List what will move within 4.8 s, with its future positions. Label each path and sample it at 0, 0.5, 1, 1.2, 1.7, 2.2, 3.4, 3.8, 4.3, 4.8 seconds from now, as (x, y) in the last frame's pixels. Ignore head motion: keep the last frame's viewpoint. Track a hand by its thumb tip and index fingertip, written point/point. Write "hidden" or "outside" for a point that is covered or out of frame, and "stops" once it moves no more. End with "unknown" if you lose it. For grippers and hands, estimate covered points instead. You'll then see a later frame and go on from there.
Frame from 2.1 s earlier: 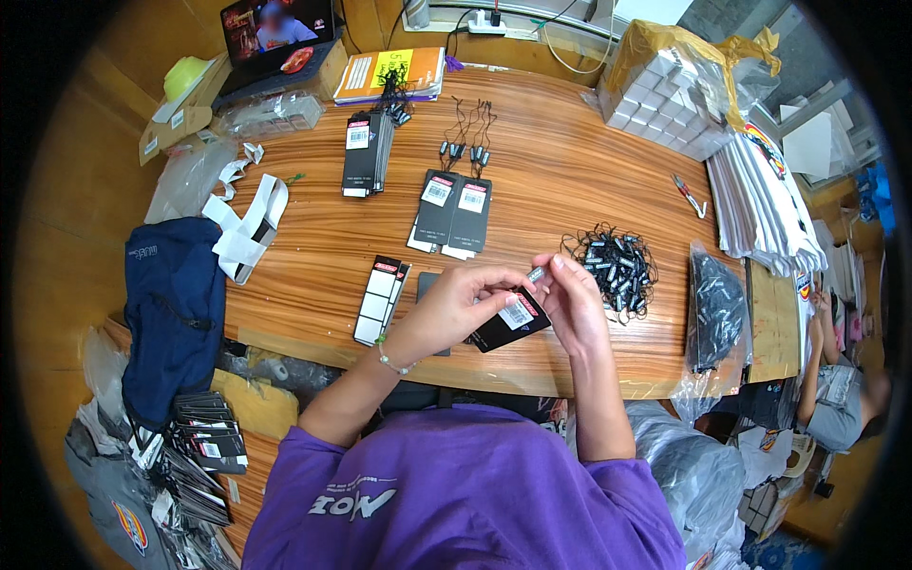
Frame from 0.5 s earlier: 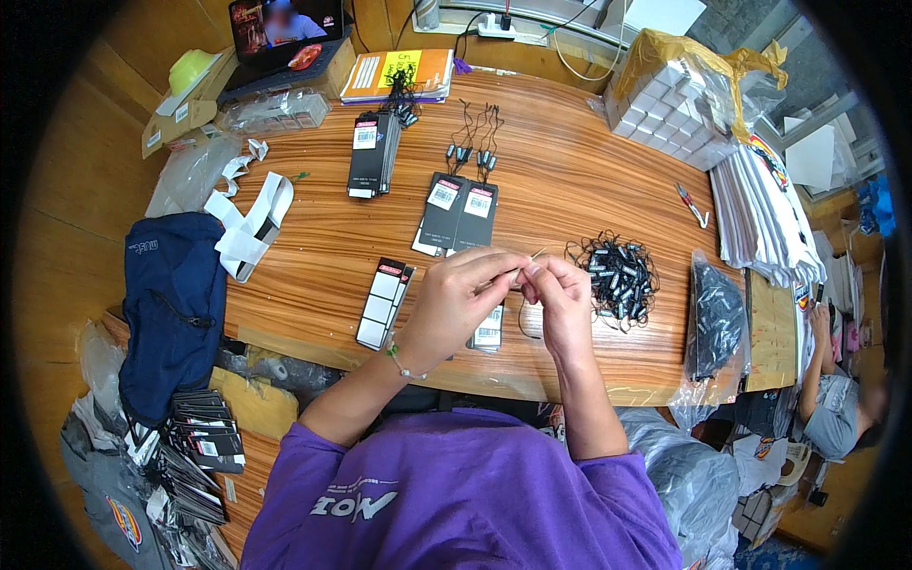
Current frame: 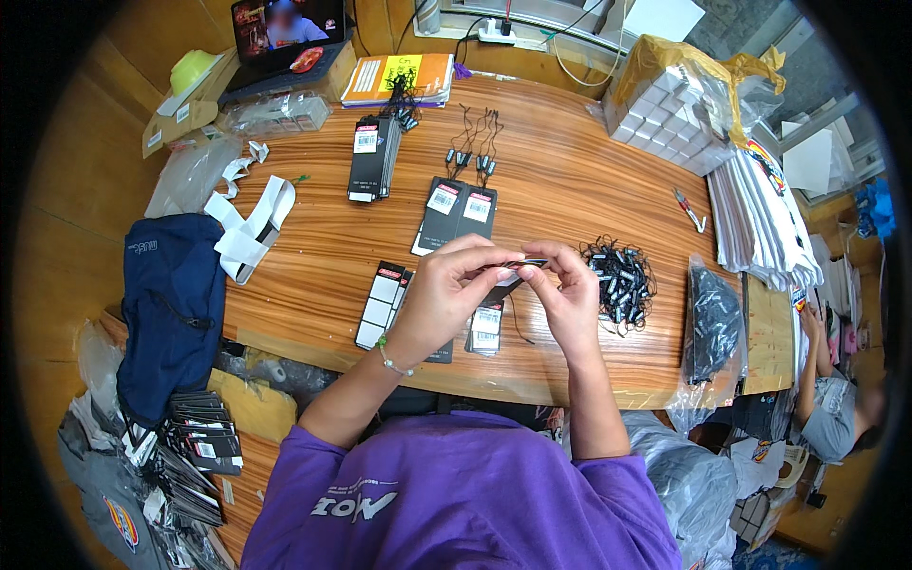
black hang tag with barcode label: (507, 279) (531, 275) (561, 290) (548, 294) (530, 298) (556, 321) (533, 339) (510, 302) (490, 283) (467, 300)
long tag with white squares: (383, 305) (383, 305) (383, 305) (381, 310) (481, 282) (555, 299) (533, 340) (497, 356) hidden hidden
black string with plastic seal: (512, 302) (515, 303) (573, 269) (569, 269) (528, 276) (572, 289) (558, 298) (555, 283) (500, 273) (490, 269)
left hand: (507, 274)/(518, 257) (507, 289)/(533, 277) (402, 284)/(403, 236) (385, 301)/(384, 257) (485, 267)/(485, 249) (547, 303)/(555, 283) (536, 296)/(539, 289) (520, 281)/(518, 270) (503, 278)/(501, 265) (486, 268)/(490, 262)
right hand: (518, 272)/(529, 254) (553, 257)/(546, 255) (607, 245)/(609, 232) (605, 244)/(608, 230) (536, 274)/(545, 255) (573, 295)/(586, 276) (624, 263)/(614, 257) (615, 250)/(606, 242) (594, 253)/(587, 245) (508, 276)/(515, 253)

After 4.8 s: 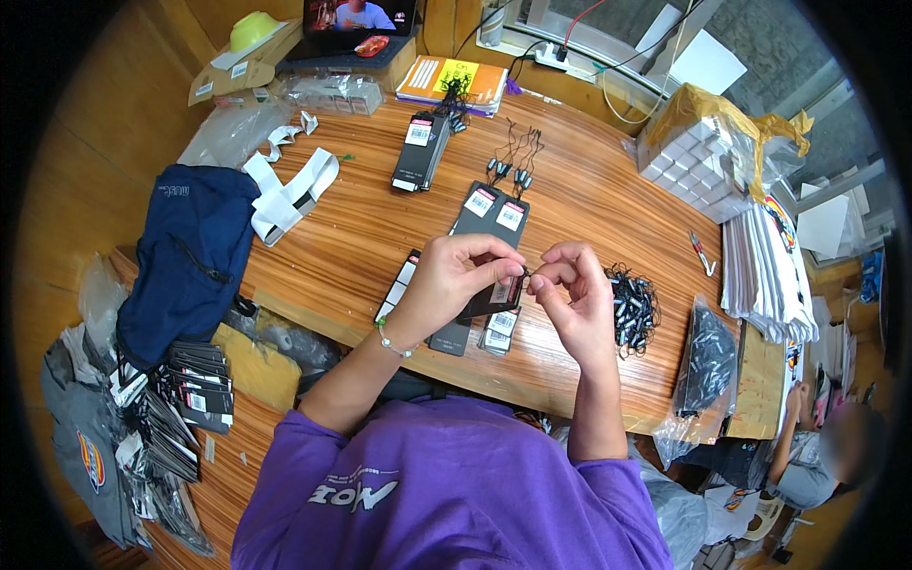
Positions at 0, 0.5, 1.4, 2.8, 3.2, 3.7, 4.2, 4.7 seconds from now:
black hang tag with barcode label: (494, 295) (515, 294) (522, 303) (525, 318) (513, 307) (542, 266) (549, 276) (540, 290)
black string with plastic seal: (520, 271) (517, 262) (523, 267) (540, 280) (540, 276) (569, 231) hidden hidden
left hand: (517, 269)/(521, 264) (516, 267)/(523, 253) (519, 274)/(526, 257) (537, 286)/(543, 271) (540, 284)/(544, 271) (570, 238)/(574, 227) (550, 298)/(556, 292) (540, 345)/(544, 340)
right hand: (535, 280)/(545, 260) (538, 281)/(549, 263) (545, 277)/(563, 261) (550, 283)/(543, 282) (551, 281)/(542, 278) (593, 254)/(583, 246) (580, 289)/(582, 272) (568, 296)/(569, 285)

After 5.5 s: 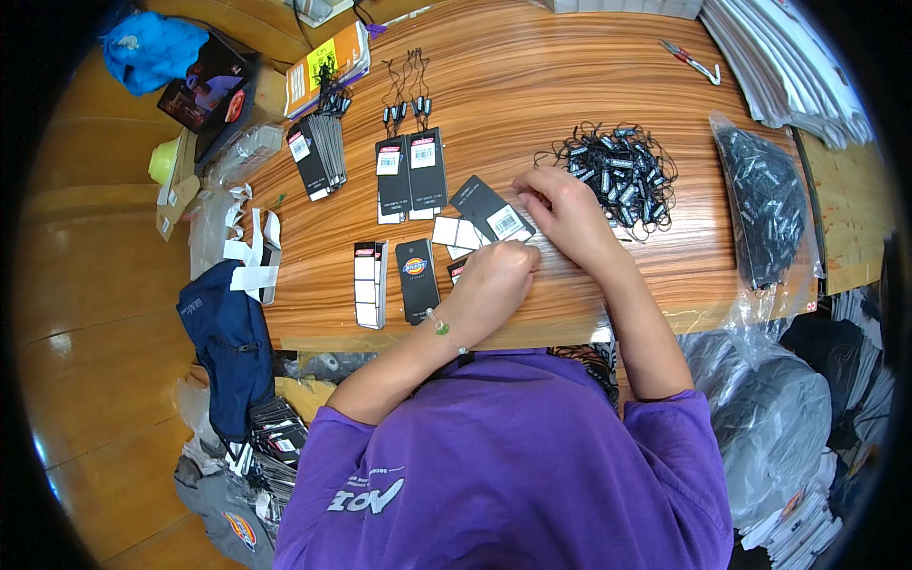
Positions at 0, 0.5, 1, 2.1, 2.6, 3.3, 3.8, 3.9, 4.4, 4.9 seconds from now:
black hang tag with barcode label: (492, 214) (481, 198) (420, 196) (402, 191) (438, 175) (419, 171) stops
small barcode card: (457, 272) (457, 272) (457, 272) (457, 272) (457, 272) (457, 272) (466, 237) (470, 237) (478, 224) (408, 250)
black string with plastic seal: hidden hidden (411, 117) (396, 108) (437, 105) (417, 108) stops
left hand: (525, 274)/(526, 269) (474, 176)/(477, 163) (432, 197)/(404, 169) (401, 152)/(403, 137) (425, 145)/(420, 132) (411, 281)/(392, 243) (424, 278)/(400, 240) (418, 271)/(395, 242) (400, 256)/(402, 252) (411, 252)/(413, 244)
right hand: (529, 197)/(522, 186) (482, 188)/(475, 176) (400, 138)/(382, 160) outside/(373, 9) (402, 14)/(392, 23) (448, 173)/(444, 171) (494, 236)/(492, 207) (498, 237)/(497, 207) (502, 222)/(504, 204) (556, 153)/(553, 137)

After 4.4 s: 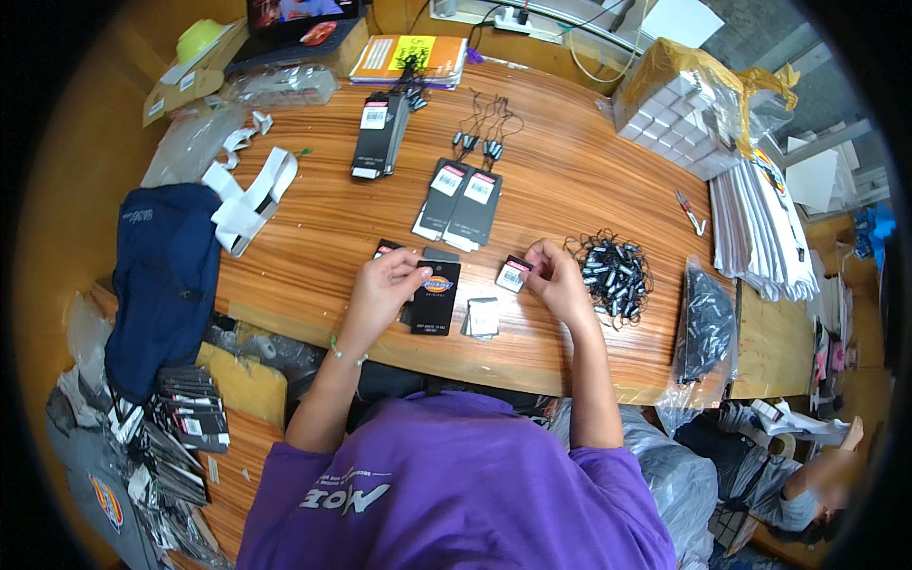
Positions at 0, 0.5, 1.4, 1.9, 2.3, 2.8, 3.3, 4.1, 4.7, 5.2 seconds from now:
black hang tag with colorful logo: (433, 296) (459, 298) (481, 298) (563, 297) (553, 304) (528, 278) (516, 237) (526, 235) (535, 229) (532, 226)
small barcode card: (513, 274) (464, 276) (484, 285) (571, 286) (565, 296) (538, 269) (520, 226) (528, 222) stops
black string with plastic seal: hidden hidden (673, 232) (584, 271) (588, 262) (677, 237) (686, 252) (550, 256) (548, 255) hidden
left hand: (428, 272)/(428, 269) (453, 273)/(454, 267) (475, 273)/(482, 275) (565, 274)/(571, 274) (563, 281)/(571, 280) (537, 258)/(540, 256) (511, 221)/(516, 206) (517, 219)/(522, 201) (532, 233)/(539, 213) (526, 233)/(534, 215)
right hand: (519, 278)/(529, 265) (590, 244)/(594, 232) (674, 230)/(677, 219) (587, 254)/(594, 248) (621, 239)/(627, 235) (702, 224)/(704, 213) (734, 234)/(732, 225) (560, 230)/(562, 231) (550, 228)/(551, 235) (544, 229)/(547, 237)

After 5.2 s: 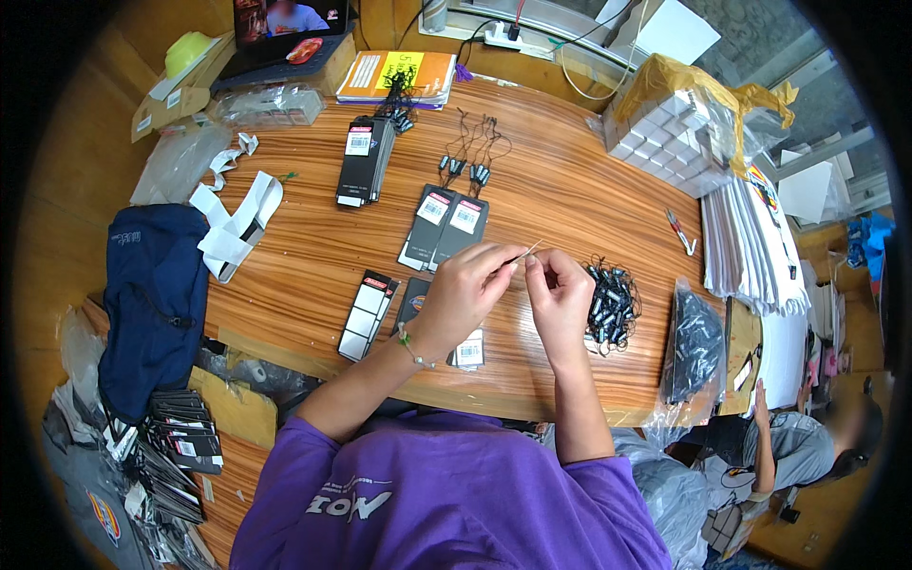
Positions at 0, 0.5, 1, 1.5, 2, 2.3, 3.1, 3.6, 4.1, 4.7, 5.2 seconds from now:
black hang tag with colorful logo: (519, 259) (512, 263) (518, 259) (510, 260) (512, 285) (513, 275) (522, 287) (570, 273) (571, 271) (548, 290) (550, 287)
small barcode card: (519, 259) (513, 259) (514, 265) (515, 271) (516, 276) (518, 271) (525, 284) hidden hidden hidden hidden
long tag with white squares: hidden hidden hidden hidden hidden hidden hidden hidden hidden (481, 285) (521, 294)
long tag with blank white back: (366, 315) (366, 315) (366, 315) (366, 315) (366, 315) (366, 315) (366, 315) (366, 315) (357, 311) (284, 260) (284, 260)
black string with plastic seal: hidden hidden hidden hidden (546, 310) (548, 310) (541, 294) (593, 269) (595, 267) (528, 271) (549, 309)
left hand: (512, 267)/(521, 248) (505, 261)/(511, 241) (511, 266)/(517, 247) (500, 267)/(509, 249) (512, 273)/(521, 255) (514, 270)/(526, 250) (520, 291)/(531, 266) (370, 305)/(371, 266) (370, 280)/(365, 267) (494, 264)/(486, 251) (541, 270)/(536, 255)
right hand: (531, 261)/(534, 269) (528, 261)/(532, 266) (531, 262)/(533, 267) (523, 260)/(529, 267) (527, 271)/(533, 266) (535, 265)/(533, 262) (643, 224)/(635, 223) (633, 243)/(632, 240) (605, 250)/(611, 234) (537, 268)/(544, 264) (557, 266)/(565, 265)

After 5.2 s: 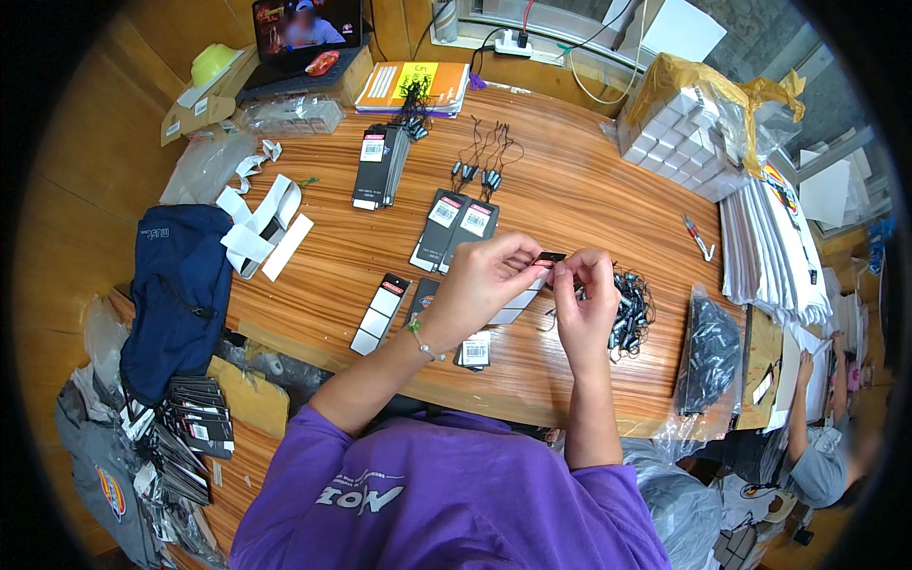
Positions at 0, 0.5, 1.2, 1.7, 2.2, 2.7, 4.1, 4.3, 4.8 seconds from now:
black hang tag with colorful logo: (552, 287) (555, 286) (554, 287) (553, 289) (564, 327) (531, 292) (505, 331) (508, 335) (521, 299)
small barcode card: hidden hidden hidden (552, 284) (558, 296) (532, 290) (514, 317) (518, 320) (527, 289)
long tag with white squares: (523, 294) (553, 271) (516, 235) (526, 275) (556, 263) hidden hidden hidden hidden
black string with plastic seal: (551, 309) (555, 305) (576, 266) (577, 259) (565, 259) (541, 265) (544, 287) (544, 291) (546, 261)
left hand: (542, 270)/(538, 255) (554, 278)/(557, 260) (540, 273)/(551, 268) (554, 296)/(557, 260) (542, 274)/(549, 253) (543, 281)/(545, 259) (540, 294)/(549, 280) (539, 301)/(544, 287) (547, 276)/(557, 263)
right hand: (560, 267)/(568, 265) (568, 270)/(576, 271) (637, 247)/(630, 247) (641, 242)/(634, 237) (668, 261)/(663, 252) (566, 278)/(579, 264) (560, 292)/(559, 286) (556, 296)/(559, 289) (567, 293)/(562, 236)

